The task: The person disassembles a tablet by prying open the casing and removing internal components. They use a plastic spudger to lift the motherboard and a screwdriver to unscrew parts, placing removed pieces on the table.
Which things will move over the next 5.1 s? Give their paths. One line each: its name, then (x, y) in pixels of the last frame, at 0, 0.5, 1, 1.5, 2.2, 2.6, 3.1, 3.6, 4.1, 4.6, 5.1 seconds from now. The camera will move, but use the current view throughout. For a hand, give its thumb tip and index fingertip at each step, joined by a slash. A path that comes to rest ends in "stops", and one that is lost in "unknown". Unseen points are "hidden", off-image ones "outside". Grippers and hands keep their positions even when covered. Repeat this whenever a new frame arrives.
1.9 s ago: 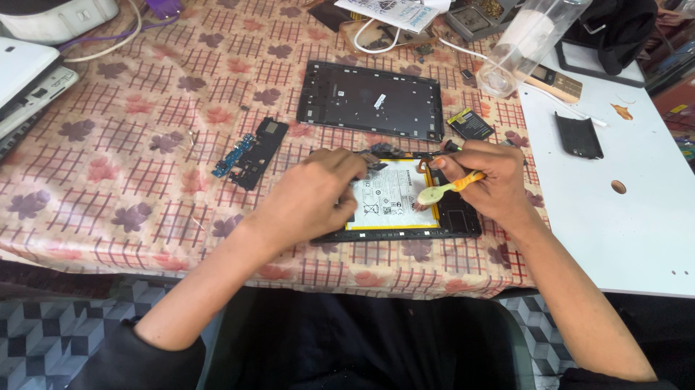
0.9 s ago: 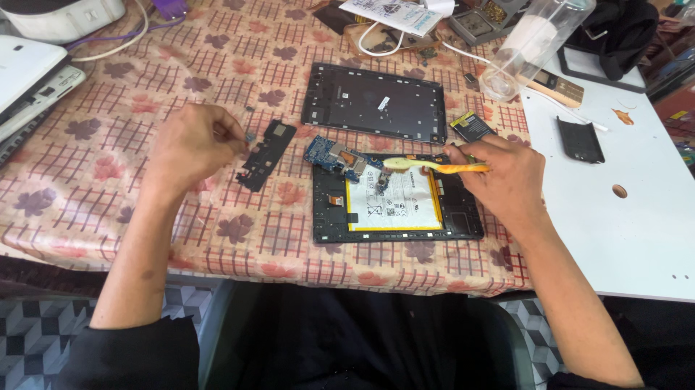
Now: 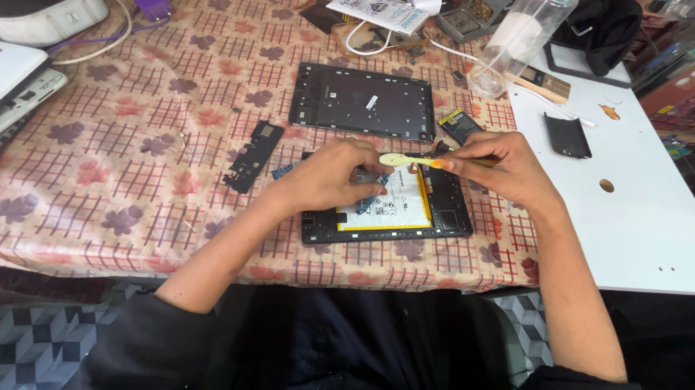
yellow toothbrush: (437, 163) (433, 183) (429, 188) (424, 195) (430, 188) (428, 195) (425, 185) (427, 172) (427, 181) (431, 188) (436, 179)
left hand: (382, 197)/(387, 172) (371, 220)/(377, 191) (366, 223)/(380, 181) (372, 230)/(373, 177) (377, 230)/(370, 170) (371, 231)/(373, 171) (368, 232)/(373, 169) (368, 233)/(368, 165) (378, 228)/(366, 160) (374, 224)/(362, 168) (377, 218)/(361, 164)
right hand: (450, 168)/(443, 157) (444, 184)/(439, 173) (442, 195)/(436, 181) (440, 196)/(438, 188) (447, 195)/(445, 186) (442, 202)/(439, 190) (441, 194)/(439, 183) (443, 180)/(446, 175) (444, 191)/(443, 179) (447, 196)/(444, 184) (451, 189)/(449, 181)

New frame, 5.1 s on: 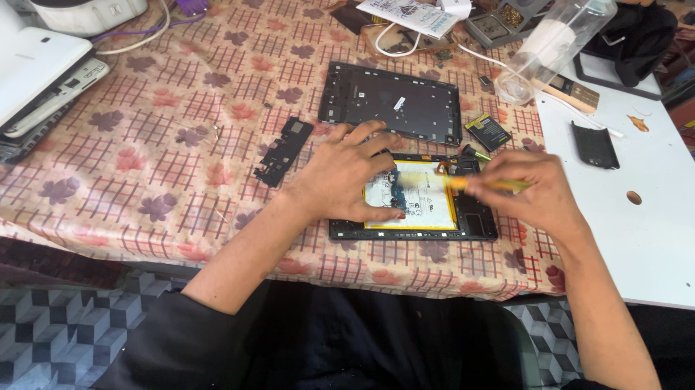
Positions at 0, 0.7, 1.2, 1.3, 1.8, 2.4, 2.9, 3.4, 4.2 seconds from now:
yellow toothbrush: (458, 182) (465, 179) (455, 202) (456, 195) (452, 186) (453, 191) (448, 182) (452, 175) (447, 172)
left hand: (398, 217)/(384, 164) (390, 188)/(392, 173) (388, 188)/(386, 179) (388, 192)/(388, 181) (383, 200)/(393, 183) (397, 227)/(409, 145) (396, 227)/(407, 141) (393, 219)/(418, 143) (380, 203)/(409, 103)
right hand: (473, 192)/(472, 184) (481, 189)/(479, 176) (472, 210)/(467, 197) (473, 202)/(470, 191) (470, 195)/(468, 184) (468, 199)/(464, 193) (461, 188)/(464, 184) (469, 181)/(472, 176) (465, 178)/(471, 177)

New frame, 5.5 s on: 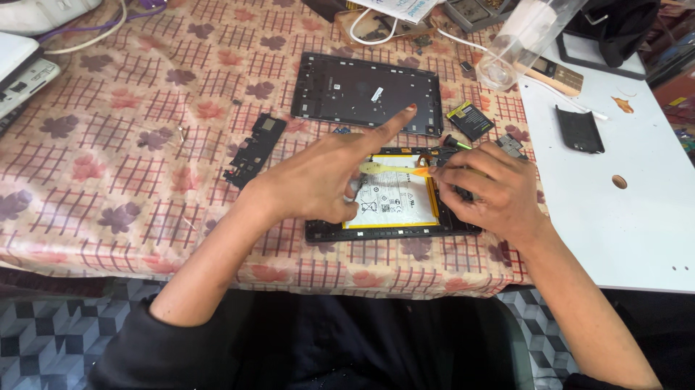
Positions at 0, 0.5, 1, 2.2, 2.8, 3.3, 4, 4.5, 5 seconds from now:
yellow toothbrush: (420, 171) (415, 190) (418, 165) (418, 171) (420, 164) (425, 164) (423, 160) (420, 168) (421, 174)
left hand: (345, 206)/(405, 107) (354, 208)/(387, 109) (355, 208)/(380, 115) (360, 212)/(368, 136) stops
right hand: (438, 175)/(446, 179) (432, 196)/(430, 188) (435, 175)/(438, 167) (432, 179)/(435, 176) (436, 174)/(439, 165) (451, 177)/(438, 175) (449, 171)/(442, 156) (451, 179)/(437, 167) (444, 180)/(438, 170)

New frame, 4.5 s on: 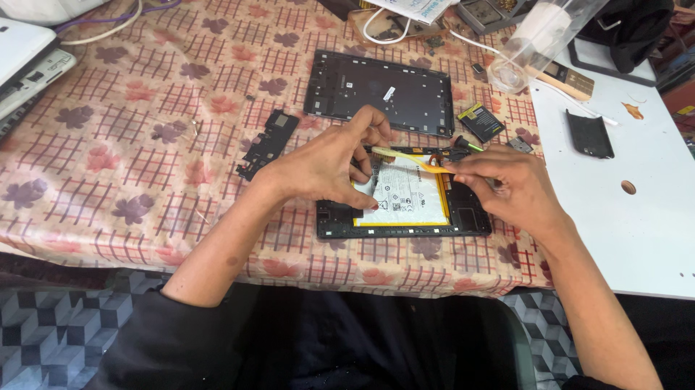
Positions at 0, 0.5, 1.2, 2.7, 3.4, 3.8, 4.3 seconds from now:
yellow toothbrush: (433, 168) (435, 173) (432, 186) (454, 147) (459, 193) (459, 190) (455, 202)
narrow blue circuit board: (376, 179) (378, 182) (377, 176) hidden (280, 144) stops
blue tablet motherboard: hidden hidden hidden (356, 152) (370, 179) (370, 179) (379, 183)
left hand: (374, 210)/(385, 134) (374, 210)/(384, 137) (374, 206)/(384, 134) (356, 178)/(356, 134) (363, 203)/(396, 151) (362, 204)/(393, 154) (357, 185)/(389, 169)
right hand: (465, 179)/(452, 167) (458, 180)/(453, 170) (458, 191)/(453, 184) (473, 167)/(469, 146) (480, 201)/(472, 186) (480, 198)/(475, 185) (473, 209)/(465, 195)

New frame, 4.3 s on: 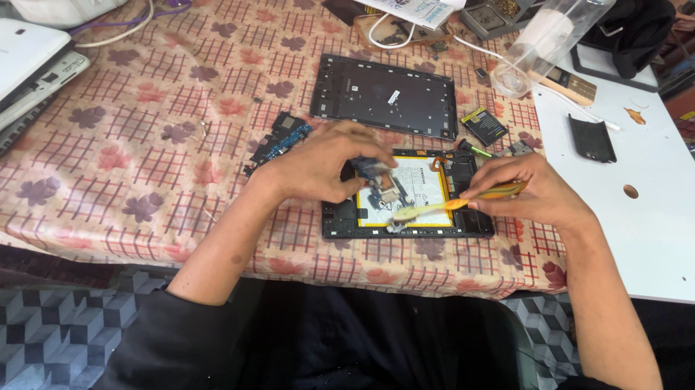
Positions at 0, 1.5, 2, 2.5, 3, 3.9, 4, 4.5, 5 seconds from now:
yellow toothbrush: (456, 203) (460, 164) (496, 120) (504, 112) (514, 109) (515, 120) (515, 121) (516, 129) (516, 129)
blue tablet motherboard: (380, 183) (386, 188) (381, 170) (351, 99) (289, 86) (462, 191) (464, 188) (504, 140) (480, 176)
left hand: (358, 185)/(391, 169) (379, 216)/(386, 151) (378, 185)/(368, 142) (360, 112)/(320, 85) (298, 78)/(247, 65) (460, 223)/(490, 136) (474, 223)/(509, 133) (431, 163)/(432, 152) (429, 165)/(432, 152)
right hand: (474, 210)/(467, 195) (484, 176)/(477, 164) (520, 139)/(508, 116) (527, 141)/(515, 109) (531, 141)/(525, 105) (490, 151)/(481, 112) (472, 168)/(480, 106) (519, 131)/(547, 121) (493, 185)/(493, 150)

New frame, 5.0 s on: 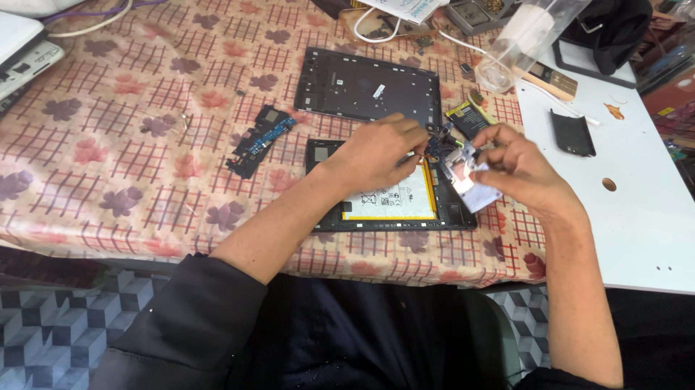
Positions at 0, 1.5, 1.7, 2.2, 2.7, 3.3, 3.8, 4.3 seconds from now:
blue tablet motherboard: (463, 172) (453, 188) stops
left hand: (413, 161)/(416, 148) (418, 168)/(439, 158) (419, 174)/(440, 174) (411, 169)/(439, 175) (416, 171)/(434, 171) (423, 175)/(428, 173) (413, 177)/(430, 177) (424, 182)/(427, 181)
right hand: (475, 181)/(475, 146) (457, 207)/(451, 145) (452, 208)/(454, 148) (484, 176)/(483, 157) (453, 220)/(443, 159) (453, 218)/(445, 154) (453, 219)/(446, 149) (451, 218)/(446, 144)

